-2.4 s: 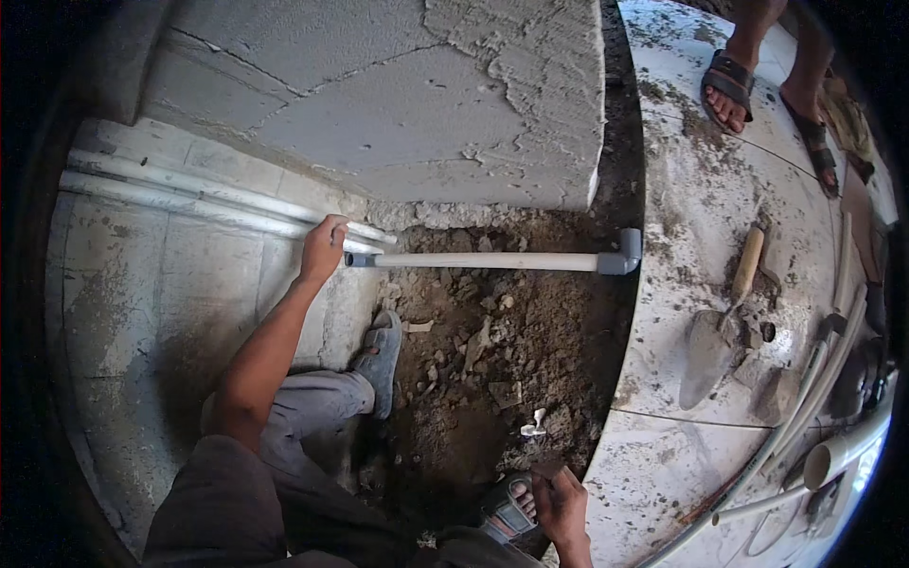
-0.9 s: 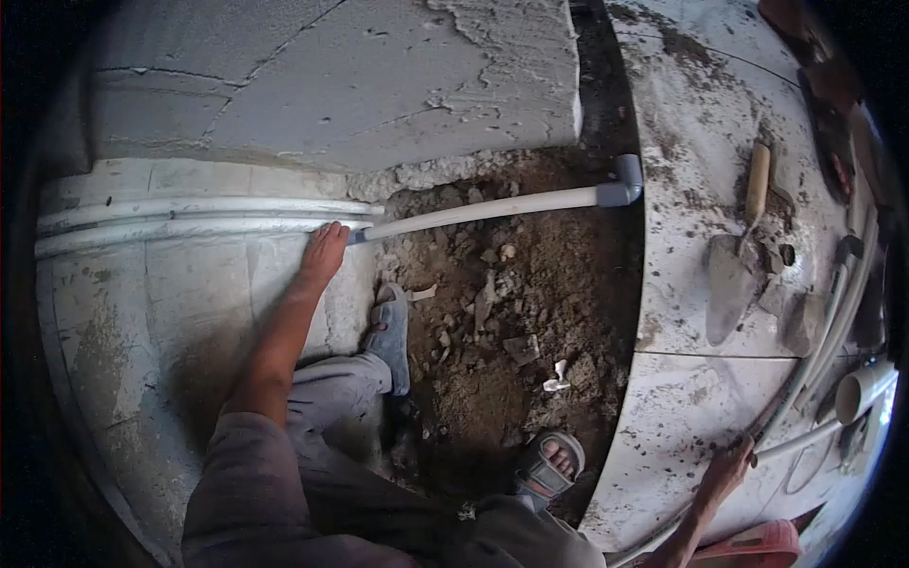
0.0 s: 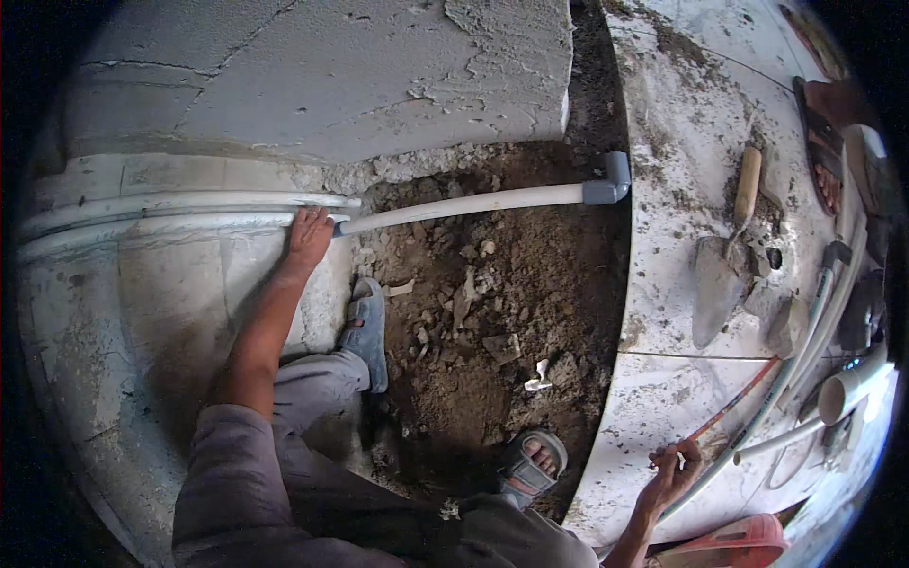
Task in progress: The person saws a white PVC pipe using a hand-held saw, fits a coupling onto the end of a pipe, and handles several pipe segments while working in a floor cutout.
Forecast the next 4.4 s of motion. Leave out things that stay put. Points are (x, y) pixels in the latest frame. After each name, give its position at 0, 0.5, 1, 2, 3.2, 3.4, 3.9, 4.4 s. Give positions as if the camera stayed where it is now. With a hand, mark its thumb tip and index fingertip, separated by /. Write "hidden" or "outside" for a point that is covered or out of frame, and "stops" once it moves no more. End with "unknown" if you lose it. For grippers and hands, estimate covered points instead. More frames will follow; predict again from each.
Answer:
orange hacksaw blade: (730, 406) (736, 431) (473, 363) (463, 231) (750, 248) (751, 254) (476, 282) (369, 255)
white pipe with gray elbow fitting: (486, 202) (486, 202) (486, 202) (492, 203) (731, 201) (730, 212) (689, 204) (689, 204)
long white PVC pipe: (170, 224) (170, 224) (186, 225) (199, 216) (193, 220) (197, 225) (205, 230) (205, 234)
left hand: (326, 228)/(326, 219) (322, 219)/(326, 216) (318, 218)/(319, 219) (331, 209)/(328, 213) (330, 215)/(325, 214) (335, 223)/(326, 220) (336, 221)/(323, 218) (331, 227)/(323, 226)
right hand: (677, 450)/(686, 441) (658, 464)/(664, 457) (553, 316)/(536, 288) (506, 212)/(505, 199) (814, 293)/(818, 262) (809, 299)/(815, 273) (592, 360)/(592, 352) (385, 312)/(389, 309)

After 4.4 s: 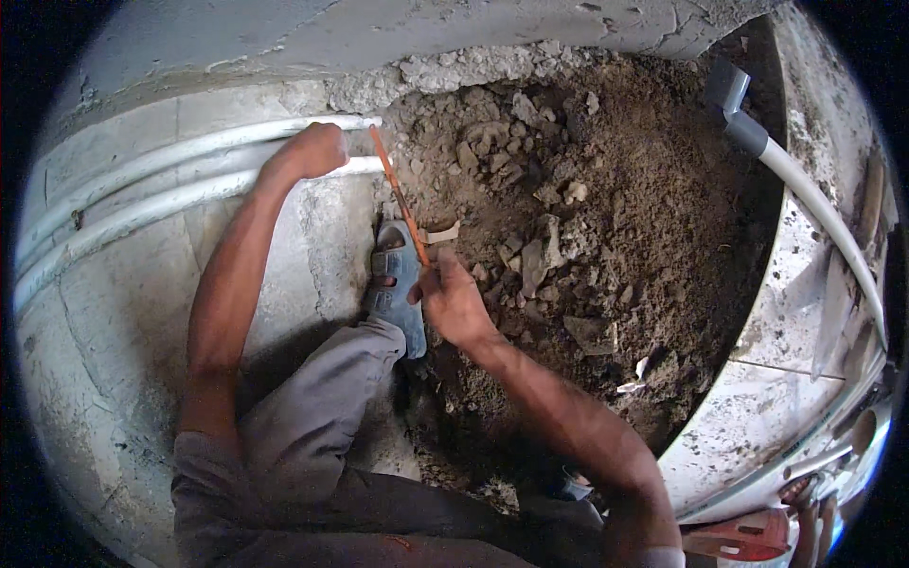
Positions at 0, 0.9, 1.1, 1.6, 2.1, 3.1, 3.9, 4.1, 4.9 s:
orange hacksaw blade: (399, 196) (360, 199) (371, 204) (377, 201) (359, 203) (348, 198) (351, 203) (355, 196) (344, 187)
left hand: (342, 159)/(331, 159) (328, 145)/(324, 141) (339, 138)/(337, 130) (328, 142)/(331, 133) (333, 144)/(333, 131) (318, 151)/(310, 153) (331, 155)/(317, 151) stops
right hand: (425, 274)/(429, 268) (387, 278)/(386, 249) (397, 282)/(397, 255) (396, 274)/(398, 250) (382, 281)/(385, 252) (379, 284)/(373, 249) (379, 292)/(380, 242) (385, 289)/(384, 235) (371, 281)/(374, 229)

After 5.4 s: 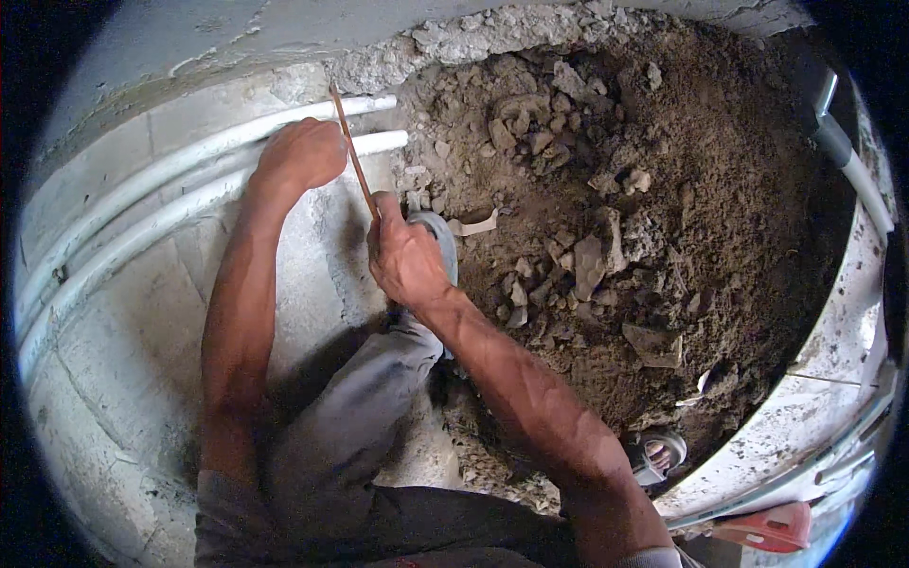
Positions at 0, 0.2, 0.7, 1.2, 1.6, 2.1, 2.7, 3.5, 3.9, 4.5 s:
orange hacksaw blade: (354, 156) (351, 156) (354, 144) (343, 122) (322, 150) (355, 114) (355, 132) (348, 149) (353, 149) (356, 131)
long white PVC pipe: (179, 214) (181, 209) (199, 204) (208, 194) (170, 215) (184, 208) (179, 199) (180, 209) (159, 232) (183, 220)
left hand: (337, 147)/(324, 149) (334, 149)/(323, 152) (340, 152)/(332, 154) (338, 141)/(329, 146) (303, 156)/(302, 157) (347, 140)/(341, 146) (335, 129)/(333, 135) (330, 139)/(322, 145) (316, 171)/(315, 159) (337, 158)/(334, 152)
right hand: (382, 239)/(385, 206) (371, 233)/(377, 210) (379, 216)/(384, 205) (361, 179)/(371, 168) (340, 214)/(348, 204) (374, 179)/(383, 172) (382, 198)/(388, 189) (382, 212)/(386, 199) (374, 225)/(378, 178) (378, 214)/(379, 159)

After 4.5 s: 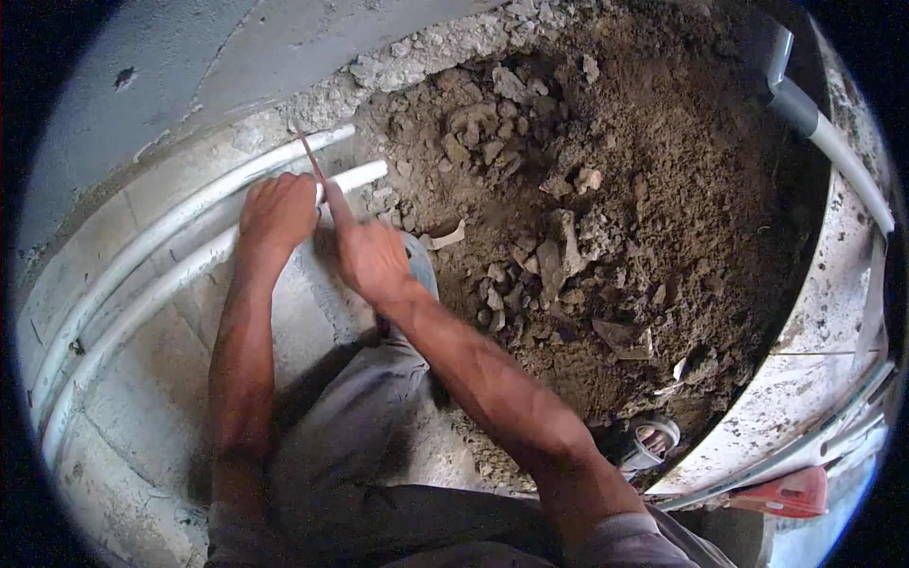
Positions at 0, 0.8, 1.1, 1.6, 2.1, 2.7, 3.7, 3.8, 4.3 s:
orange hacksaw blade: (317, 170) (314, 186) (312, 188) (312, 170) (310, 153) (305, 158) (321, 191) (321, 169) (326, 194)
right hand: (350, 245)/(343, 193) (348, 253)/(340, 202) (345, 254)/(334, 201) (352, 250)/(344, 197) (343, 221)/(335, 168) (340, 224)/(333, 170) (355, 249)/(343, 207) (353, 232)/(343, 184) (355, 243)/(344, 195)

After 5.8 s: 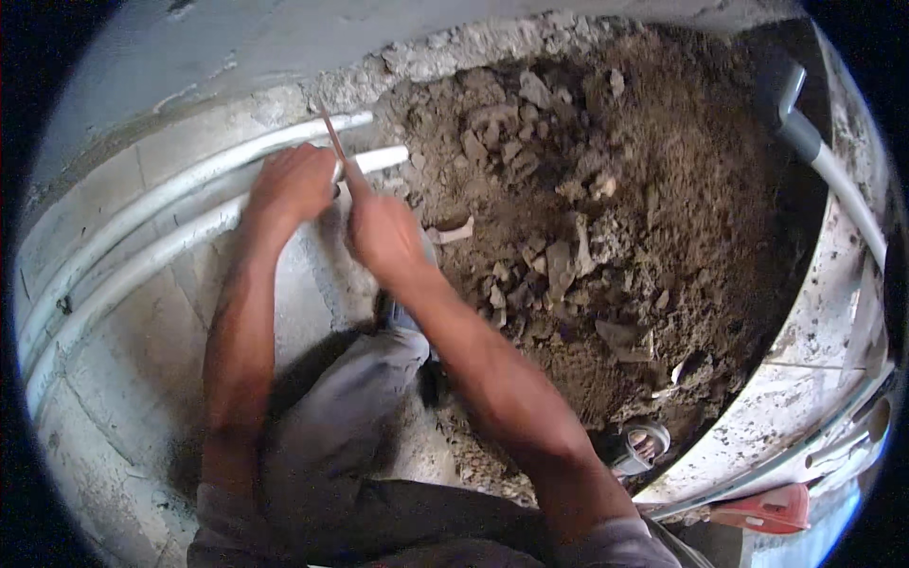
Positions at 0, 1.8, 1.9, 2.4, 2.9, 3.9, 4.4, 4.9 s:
orange hacksaw blade: (337, 145) (352, 147) (311, 177) (332, 150) (332, 198) (335, 147) (340, 200) (328, 207)
long white PVC pipe: (173, 244) (371, 151) (338, 187) (176, 251) (161, 265) (175, 244) (169, 257) (160, 255)
left hand: (322, 188)/(314, 177) (316, 181)/(318, 157) (292, 203)/(292, 180) (318, 184)/(318, 171) (307, 191)/(310, 185) (314, 187)/(313, 154) (318, 194)/(311, 151) (306, 198)/(300, 156)
right hand: (362, 213)/(358, 182) (353, 210)/(352, 199) (336, 236)/(334, 221) (365, 229)/(360, 188) (367, 245)/(355, 187) (363, 216)/(366, 208) (367, 246)/(370, 234) (357, 255)/(360, 240)

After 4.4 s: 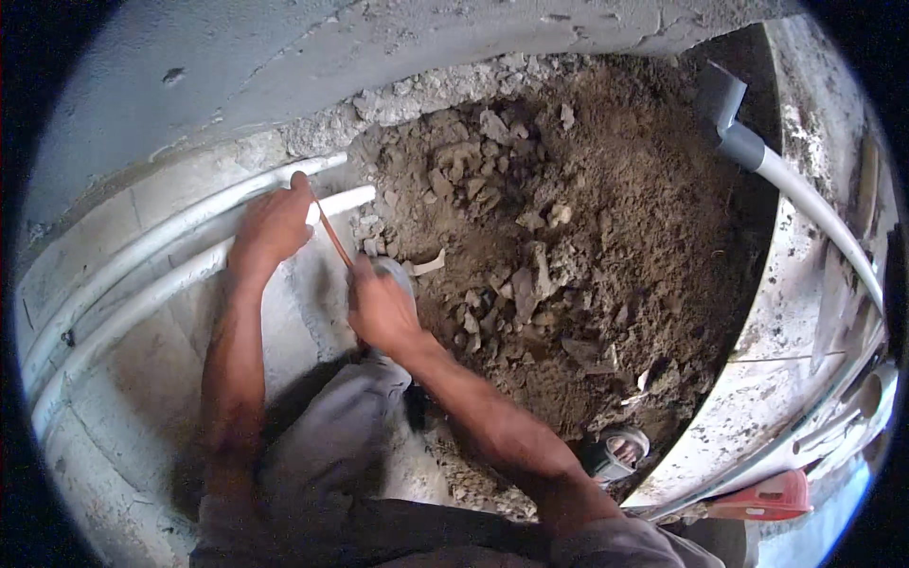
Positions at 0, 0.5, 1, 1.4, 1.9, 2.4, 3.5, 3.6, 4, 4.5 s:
orange hacksaw blade: (331, 231) (319, 238) (317, 188) (320, 242) (325, 192) (325, 181) (325, 234) (329, 194) (319, 249) (325, 189)
long white PVC pipe: (170, 285) (162, 283) (175, 270) (162, 284) (186, 271) (183, 261) (175, 278) (192, 262) (166, 284) (189, 273)
right hand: (357, 275)/(360, 263) (349, 283)/(351, 269) (347, 254)/(350, 241) (352, 279)/(354, 263) (347, 254)/(349, 245) (348, 255)/(350, 235) (352, 263)/(356, 249) (349, 259)/(354, 243) (349, 285)/(351, 271) (346, 256)/(348, 247)

